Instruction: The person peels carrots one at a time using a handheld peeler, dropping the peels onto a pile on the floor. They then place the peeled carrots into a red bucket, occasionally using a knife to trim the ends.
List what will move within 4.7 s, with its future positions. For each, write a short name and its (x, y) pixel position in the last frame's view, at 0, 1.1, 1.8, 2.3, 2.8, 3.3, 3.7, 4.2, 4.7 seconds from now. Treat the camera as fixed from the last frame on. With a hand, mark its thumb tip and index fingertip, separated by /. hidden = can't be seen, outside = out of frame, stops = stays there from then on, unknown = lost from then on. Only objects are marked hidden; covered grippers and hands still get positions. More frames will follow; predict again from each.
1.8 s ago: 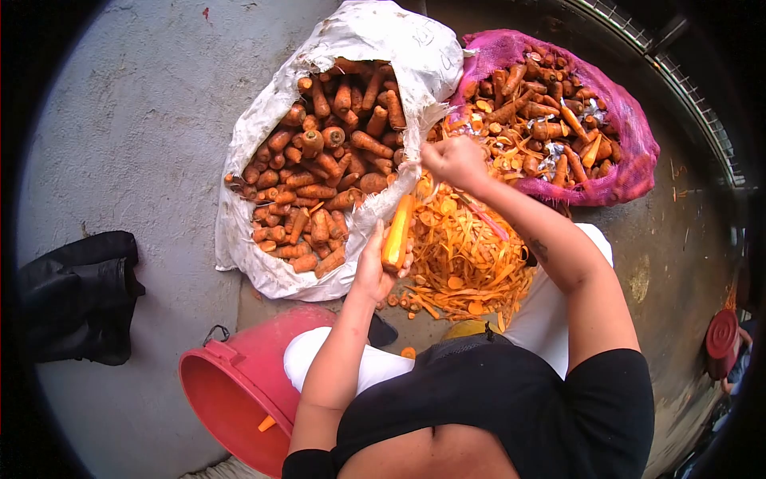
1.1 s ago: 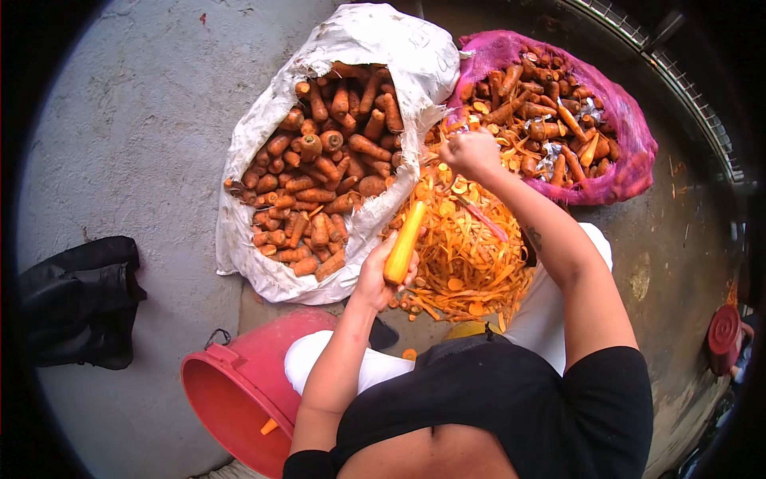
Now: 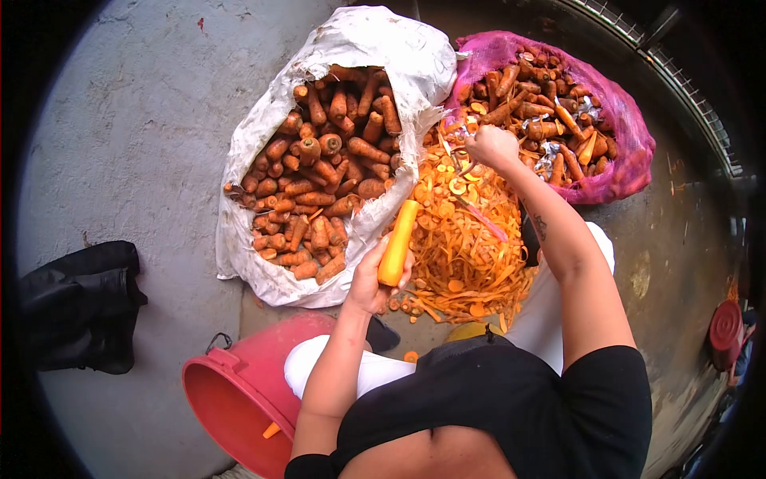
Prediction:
slender peeled carrot: (397, 243) (397, 252) (394, 264) (400, 264) (373, 256) (367, 244) (380, 246) (393, 240) (396, 269)
white handheld peeler: (461, 153) (408, 274) (406, 256) (443, 174) (471, 213) (457, 203) (461, 193) (452, 183) (452, 189)
red-handled knife: (481, 218) (481, 218) (481, 218) (481, 218) (476, 226) (470, 234) (451, 224) (431, 231) (418, 246)
left hand: (384, 233)/(412, 232) (382, 239)/(408, 241) (381, 251)/(407, 256) (388, 251)/(415, 257) (372, 247)/(379, 244) (350, 236)/(365, 231) (356, 236)/(378, 227) (367, 243)/(394, 223) (393, 275)/(414, 231)
right hand: (470, 136)/(483, 148) (401, 235)/(423, 246) (396, 226)/(417, 236) (444, 158)/(463, 171) (479, 224)/(484, 215) (456, 224)/(461, 219) (448, 225)/(447, 209) (429, 206)/(433, 210) (427, 221)/(424, 205)

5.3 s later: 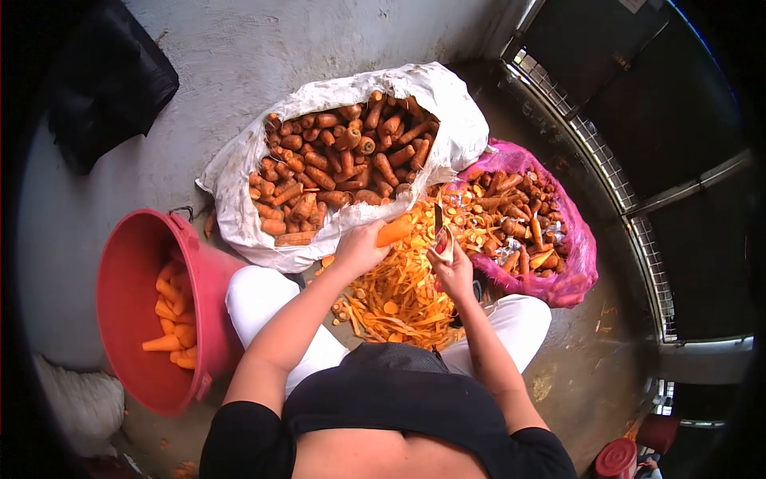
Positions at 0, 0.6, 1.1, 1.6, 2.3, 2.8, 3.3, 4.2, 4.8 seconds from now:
slender peeled carrot: (391, 232) (379, 250) (382, 251) (385, 251) (382, 256) (382, 263) (376, 285) (368, 283) (227, 241)
white handheld peeler: (444, 245) (422, 280) (421, 279) (421, 277) (420, 276) (419, 285) (437, 283) (436, 279) (434, 272)
red-handled knife: (439, 232) (411, 288) (410, 286) (413, 290) (409, 293) (410, 302) (432, 300) (429, 317) (429, 304)
left hand: (389, 248)/(382, 228) (366, 261)/(367, 246) (370, 257)/(373, 247) (374, 260)/(381, 243) (376, 270)/(378, 251) (382, 282)/(381, 269) (396, 286)/(383, 295) (384, 273)/(382, 273) (222, 228)/(203, 219)
right hand: (432, 253)/(438, 245) (413, 283)/(410, 291) (412, 281)/(410, 292) (412, 278)/(408, 289) (410, 277)/(403, 287) (411, 287)/(411, 300) (432, 285)/(429, 300) (426, 280)/(426, 276) (426, 276)/(432, 263)

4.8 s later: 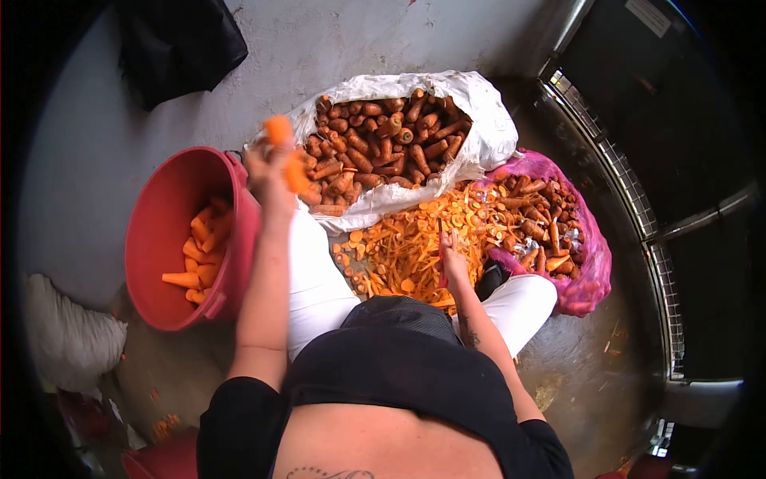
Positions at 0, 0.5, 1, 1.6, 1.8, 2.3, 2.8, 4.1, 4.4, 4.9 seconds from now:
white handheld peeler: (452, 242) (445, 243) (433, 248) (428, 209) (425, 178) (378, 169) (359, 178) (437, 159) (445, 164) (447, 160)
red-handled knife: (443, 254) (437, 255) (429, 244) (425, 202) (419, 191) (383, 162) hidden (428, 174) (436, 173) (438, 171)
left hand: (287, 138)/(270, 136) (202, 174)/(169, 167) (332, 161)/(323, 143) (364, 167)/(356, 164) (378, 193)/(371, 197) (376, 204)/(372, 207) (369, 195)/(371, 188) (405, 142)/(411, 155) (399, 145)/(403, 157) (400, 145)/(400, 156)
right hand: (444, 242)/(451, 236) (437, 243)/(440, 240) (424, 252)/(424, 260) (424, 213)/(427, 220) (416, 180)/(416, 184) (381, 170)/(384, 167) (366, 180)/(366, 171) (421, 161)/(425, 158) (436, 162)/(429, 170) (439, 158)/(430, 169)

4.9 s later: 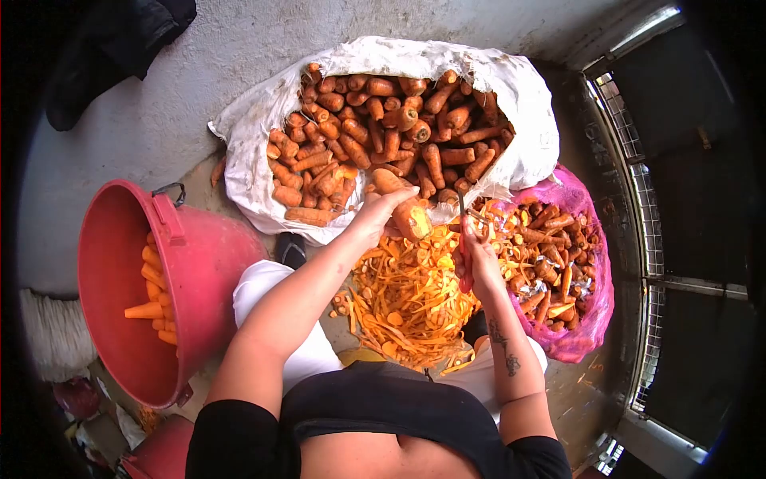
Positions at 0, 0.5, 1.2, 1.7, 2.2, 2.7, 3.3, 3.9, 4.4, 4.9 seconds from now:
large thick unpeeled carrot: (401, 204) (412, 207) (422, 206) (431, 208) (452, 220) (425, 226) (424, 227) (424, 232) (425, 239) (429, 243)
white handheld peeler: (481, 229) (474, 228) (479, 224) (478, 224) (493, 220) (464, 239) (448, 249) (476, 252) (469, 260) (461, 259)
red-handled knife: (463, 243) (453, 244) (459, 240) (462, 237) (477, 231) (458, 222) (442, 237) (470, 253) (464, 248) (458, 247)
left hand: (415, 189)/(411, 198) (422, 195)/(420, 194) (425, 191)/(424, 192) (435, 211)/(434, 205) (456, 254)/(446, 203) (419, 206)/(432, 227) (419, 205)/(429, 225) (423, 213)/(430, 229) (425, 220)/(431, 232) (427, 223)/(434, 240)
right hand: (471, 226)/(452, 233) (461, 226)/(448, 231) (465, 222)/(455, 237) (471, 219)/(460, 215) (485, 215)/(475, 217) (456, 237)/(460, 220) (445, 247)/(448, 236) (476, 255)/(482, 262) (464, 259)/(462, 248) (460, 256)/(461, 248)

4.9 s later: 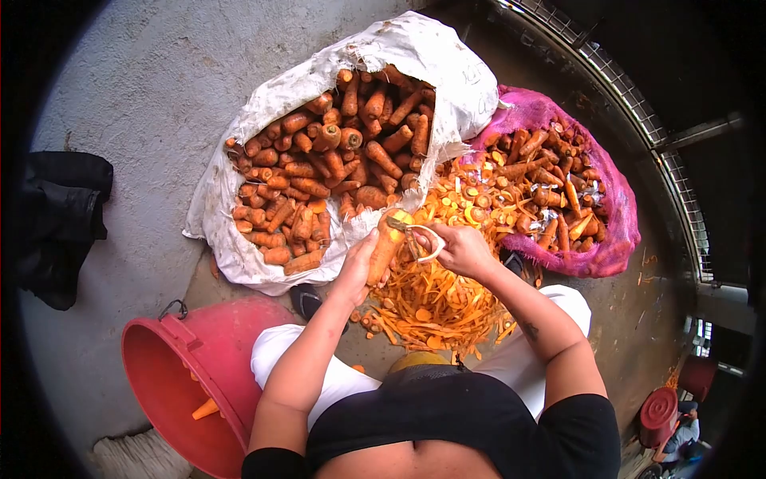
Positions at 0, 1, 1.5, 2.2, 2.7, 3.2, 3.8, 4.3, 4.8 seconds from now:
large thick unpeeled carrot: (387, 245) (385, 237) (387, 230) (390, 225) (381, 231) (382, 233) (358, 225) (378, 241) (372, 246)
white handheld peeler: (425, 243) (466, 207) (442, 227) (441, 234) (433, 240) (434, 242) (449, 259) (474, 223) (456, 263)
red-handled knife: (416, 234) (457, 219) (434, 233) (428, 225) (418, 233) (426, 242) (447, 255) (467, 267) hidden
left hand: (373, 229)/(392, 239) (388, 246)/(367, 227) (397, 240)/(350, 187) (398, 242)/(385, 210) (385, 245)/(374, 212) (390, 249)/(377, 216) (376, 242)/(365, 206) (396, 257)/(387, 217) (387, 245)/(383, 233)
right hand: (421, 243)/(422, 232) (454, 206)/(444, 224) (433, 214)/(417, 215) (428, 235)/(418, 227) (421, 247)/(414, 241) (425, 244)/(421, 247) (454, 265)/(456, 246) (463, 237)/(468, 219) (461, 270)/(471, 266)

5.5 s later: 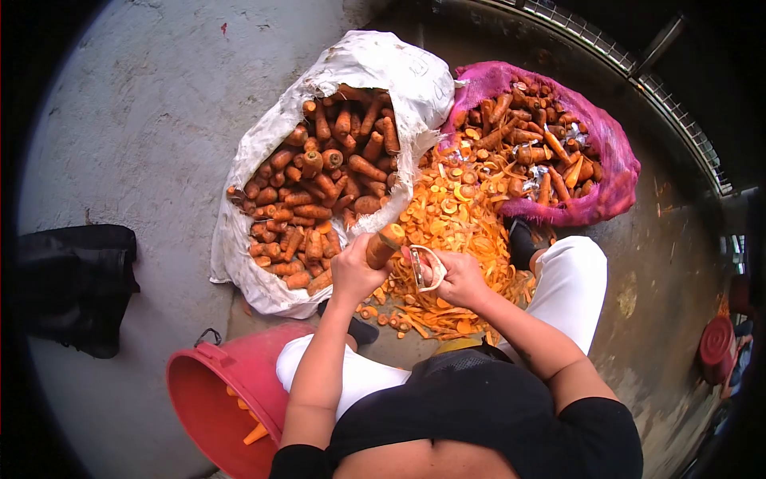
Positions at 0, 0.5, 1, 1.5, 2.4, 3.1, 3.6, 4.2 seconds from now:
large thick unpeeled carrot: (383, 247) (371, 250) (379, 249) (381, 250) (368, 270) (382, 265) (366, 265) (361, 291)
white handheld peeler: (427, 267) (455, 243) (427, 280) (424, 266) (461, 242) (427, 267) (453, 243) (403, 262)
left hand: (389, 260)/(377, 240) (385, 258)/(373, 242) (388, 260)/(375, 242) (388, 264)/(375, 243) (386, 281)/(378, 257) (392, 278)/(381, 257) (351, 239)/(370, 245) (338, 268)/(362, 269)
right hand: (420, 270)/(416, 257) (450, 246)/(449, 246) (416, 280)/(427, 274) (415, 269)/(416, 261) (459, 255)/(457, 250) (428, 273)/(430, 269) (458, 254)/(463, 252) (417, 262)/(415, 252)

